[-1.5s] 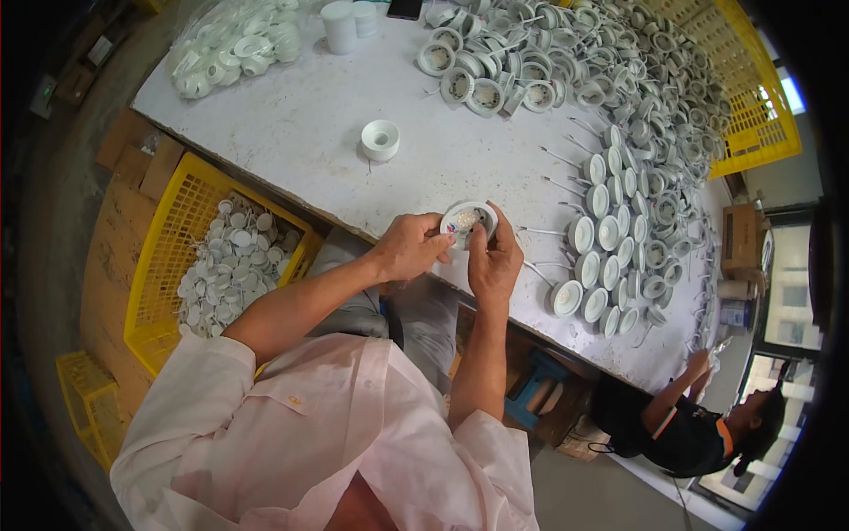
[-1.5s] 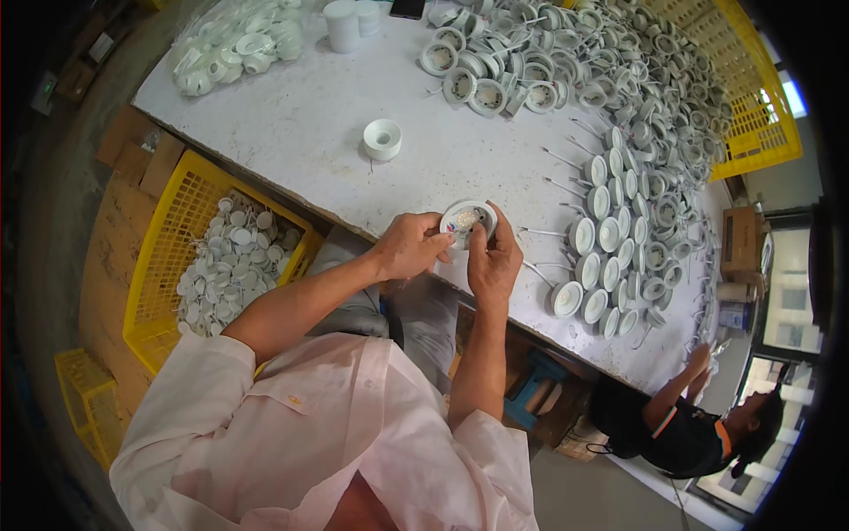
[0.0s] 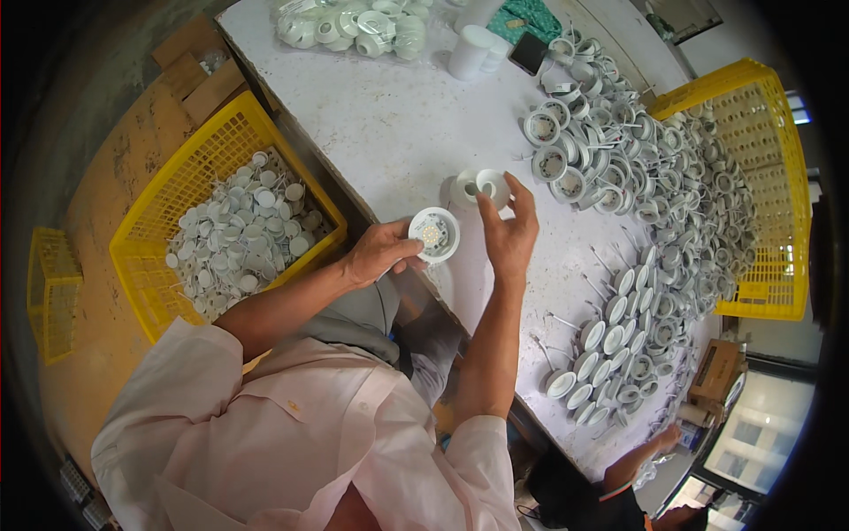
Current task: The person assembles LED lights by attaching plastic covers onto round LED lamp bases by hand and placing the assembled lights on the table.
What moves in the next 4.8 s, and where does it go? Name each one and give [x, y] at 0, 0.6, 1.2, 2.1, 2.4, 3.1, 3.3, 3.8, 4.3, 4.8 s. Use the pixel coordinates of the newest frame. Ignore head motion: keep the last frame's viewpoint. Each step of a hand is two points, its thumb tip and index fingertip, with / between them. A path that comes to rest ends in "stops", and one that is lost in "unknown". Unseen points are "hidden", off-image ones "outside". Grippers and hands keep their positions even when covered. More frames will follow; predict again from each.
round white LED lamp base with wire: [434, 234] [464, 255] [470, 267] [505, 284] [591, 276] [630, 261] [632, 261] [633, 257] stops
round white LED lamp base with wire: hidden hidden hidden [647, 210] [647, 210] [647, 210] [647, 210] [650, 211] [653, 268] [560, 305]
white plastic cone cover: [490, 189] [470, 260] [477, 271] [519, 287] [602, 274] hidden hidden hidden hidden hidden
left hand: [420, 243]/[431, 239] [458, 262]/[455, 267] [462, 272]/[464, 267] [506, 288]/[502, 286] [527, 270]/[528, 263] [524, 277]/[532, 271] [526, 278]/[534, 271] [523, 276]/[533, 273] [547, 277]/[557, 261] [531, 319]/[535, 300]
right hand: [477, 202]/[502, 180] [448, 283]/[489, 241] [490, 276]/[492, 264] [506, 303]/[537, 270] [582, 283]/[608, 255] [626, 265]/[640, 248] [627, 262]/[644, 248] [635, 216]/[666, 221] [624, 279]/[670, 268] [544, 325]/[589, 296]

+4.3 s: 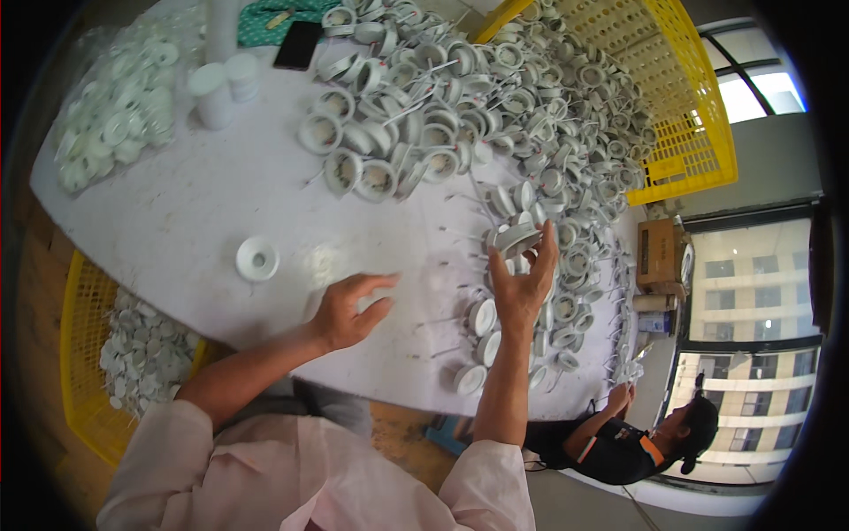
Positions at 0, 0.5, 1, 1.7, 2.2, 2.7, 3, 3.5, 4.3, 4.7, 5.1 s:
round white LED lamp base with wire: [517, 240] [394, 356] [356, 340] [239, 323] [263, 321] [290, 332] [286, 342] [295, 344] [298, 354] stops
white plastic cone cover: [257, 259] [257, 259] [257, 259] [260, 255] [302, 262] [305, 353] [352, 352] [331, 368] [298, 355] [300, 359] [301, 361]
left hand: [388, 305]/[393, 282] [381, 367]/[382, 340] [340, 351]/[343, 334] [237, 343]/[242, 328] [261, 338]/[267, 322] [284, 338]/[291, 333] [292, 340]/[295, 329] [300, 341]/[299, 326] [290, 354]/[296, 339] stops
right hand: [492, 256]/[547, 222] [399, 366]/[435, 320] [366, 329]/[367, 321] [257, 262]/[280, 224] [302, 266]/[322, 239] [311, 350]/[326, 320] [346, 358]/[365, 325] [329, 371]/[350, 340] [313, 347]/[318, 325] [311, 343]/[313, 328] [310, 345]/[313, 332]

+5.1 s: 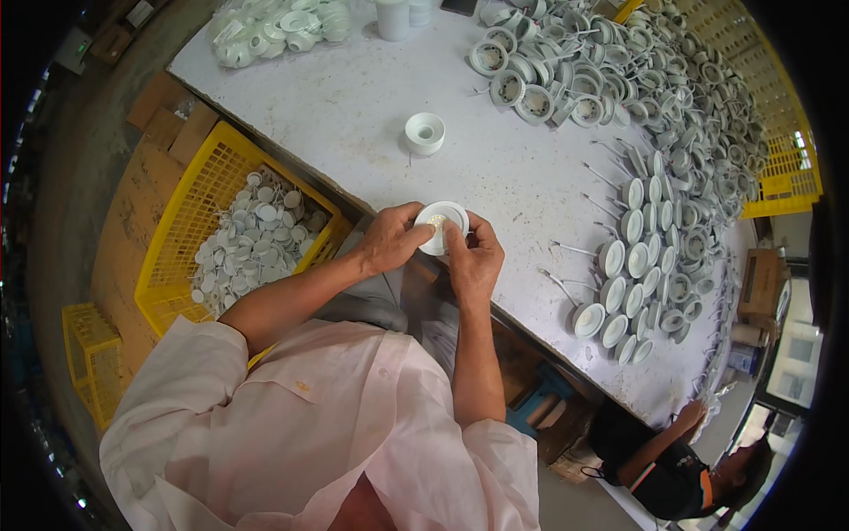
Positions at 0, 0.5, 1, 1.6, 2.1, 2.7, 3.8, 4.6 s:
round white LED lamp base with wire: [442, 228] [445, 228] [452, 228] [477, 222] [531, 228] [617, 214] [616, 225] [616, 225]
round white LED lamp base with wire: hidden hidden hidden hidden [609, 108] [609, 108] [586, 93] [637, 127]
white plastic cone cover: [442, 228] [445, 228] [452, 228] [478, 222] [531, 228] [620, 214] [617, 225] [617, 225]
left hand: [427, 229]/[430, 224] [434, 223]/[435, 219] [448, 220]/[441, 223] [456, 234]/[463, 228] [506, 242]/[505, 240] [493, 223]/[500, 219] [486, 238]/[496, 232] [500, 217]/[505, 192]
right hand: [450, 224]/[455, 215] [454, 226]/[459, 223] [461, 229]/[465, 229] [452, 249]/[495, 204] [506, 249]/[546, 211] [600, 233]/[625, 215] [581, 106]/[582, 121] [622, 157]/[623, 147]

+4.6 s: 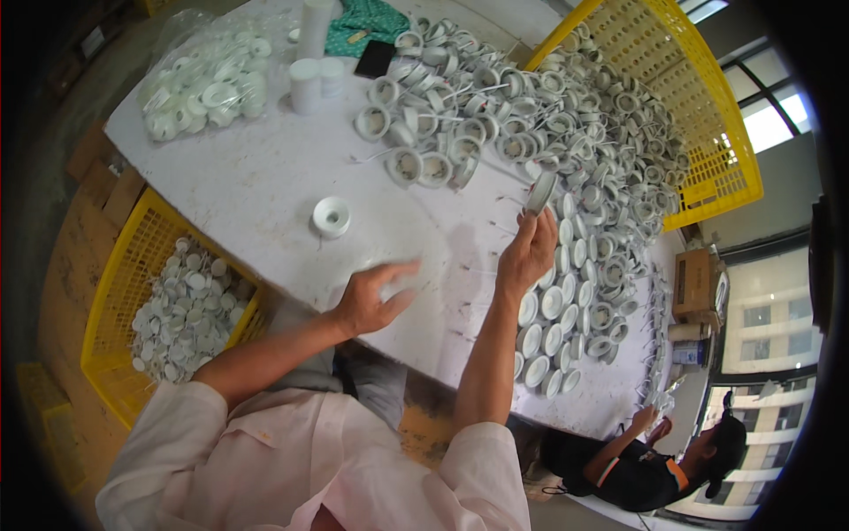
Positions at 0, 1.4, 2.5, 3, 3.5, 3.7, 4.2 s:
round white LED lamp base with wire: [540, 192] [302, 271] [334, 274] [353, 290] [359, 292] [373, 296] [400, 293]
white plastic cone cover: [332, 216] [332, 216] [346, 274] [358, 284] [363, 286] [376, 291] [400, 290]
left hand: [409, 292]/[412, 268] [302, 283]/[313, 276] [333, 278]/[340, 281] [346, 289]/[350, 287] [348, 291]/[351, 284] [363, 292]/[369, 288] [393, 296]/[389, 294]
right hand: [527, 217]/[530, 207] [348, 233]/[371, 204] [341, 292]/[365, 255] [372, 287]/[383, 269] [376, 286]/[383, 282] [393, 290]/[401, 286] [391, 312]/[411, 270]

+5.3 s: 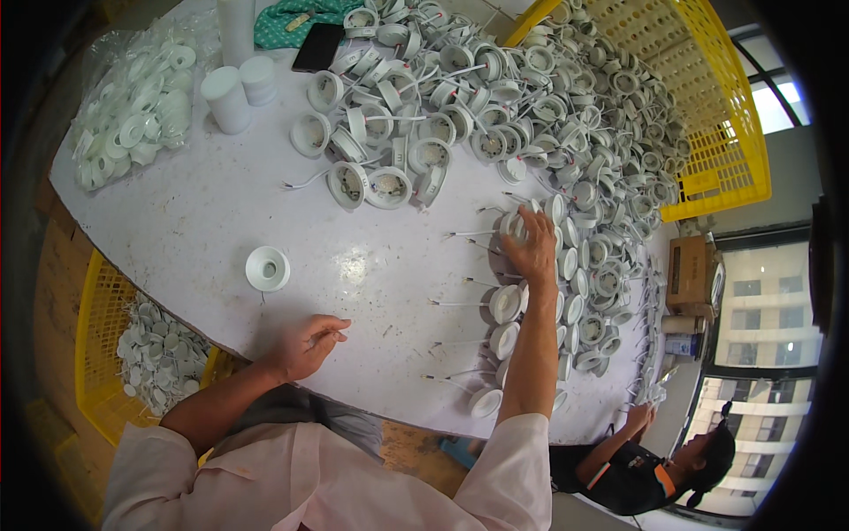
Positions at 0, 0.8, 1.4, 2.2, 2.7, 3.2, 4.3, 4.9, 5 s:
round white LED lamp base with wire: [512, 169] [508, 166] [380, 262] [336, 325] [324, 320] [253, 319] [287, 339] [296, 347] [295, 346]
white plastic cone cover: [267, 268] [267, 268] [267, 268] [267, 268] [267, 268] [273, 267] [341, 350] [350, 370] [346, 371]
left hand: [335, 336]/[344, 329] [331, 340]/[342, 333] [326, 300]/[371, 315] [336, 357]/[344, 338] [319, 351]/[326, 334] [253, 345]/[257, 327] [293, 343]/[299, 332] [306, 349]/[304, 331] [307, 347]/[304, 330]
right hand: [506, 239]/[522, 211] [530, 141]/[532, 151] [412, 315]/[409, 302] [337, 398]/[334, 372] [330, 399]/[330, 377] [275, 278]/[305, 234] [341, 352]/[366, 318] [350, 371]/[374, 338] [347, 372]/[371, 339]

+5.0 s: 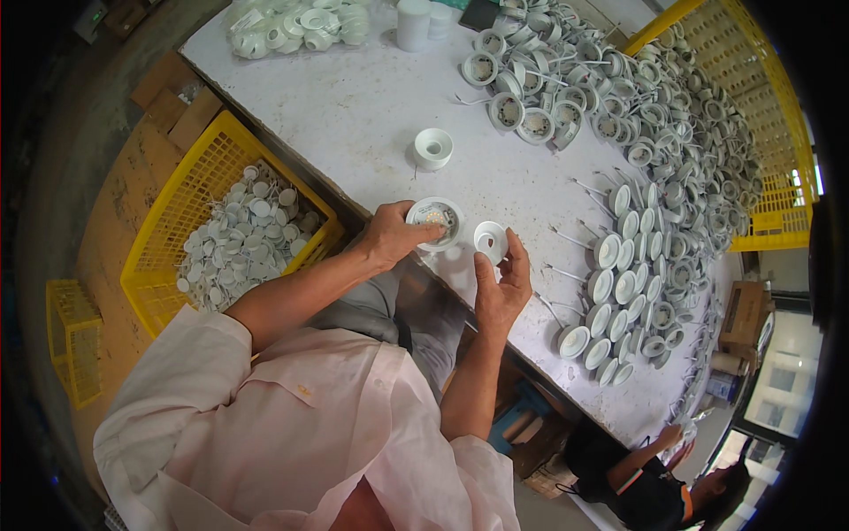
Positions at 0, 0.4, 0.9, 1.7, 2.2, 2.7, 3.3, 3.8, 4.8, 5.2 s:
round white LED lamp base with wire: [434, 223] [442, 221] [442, 228] [472, 242] [523, 238] [611, 213] stops
round white LED lamp base with wire: hidden hidden hidden hidden [642, 155] [642, 155] [642, 155] [642, 158] [624, 180] [545, 226]
white plastic cone cover: [490, 242] [464, 234] [442, 228] [472, 242] [524, 238] [613, 213] stops
left hand: [442, 230]/[439, 219] [437, 212]/[444, 223] [431, 231]/[436, 231] [456, 250]/[459, 241] [501, 242]/[500, 244] [514, 222]/[518, 212] [508, 227]/[517, 221] [509, 229]/[517, 226] [534, 226]/[550, 192] [517, 248]/[539, 204]
right hand: [476, 259]/[506, 233] [454, 253]/[488, 223] [452, 245]/[475, 218] [482, 244]/[486, 240] [501, 253]/[535, 215] [595, 231]/[615, 203] [601, 232]/[620, 211] [629, 163]/[659, 162] [601, 189]/[636, 179] [517, 249]/[565, 221]

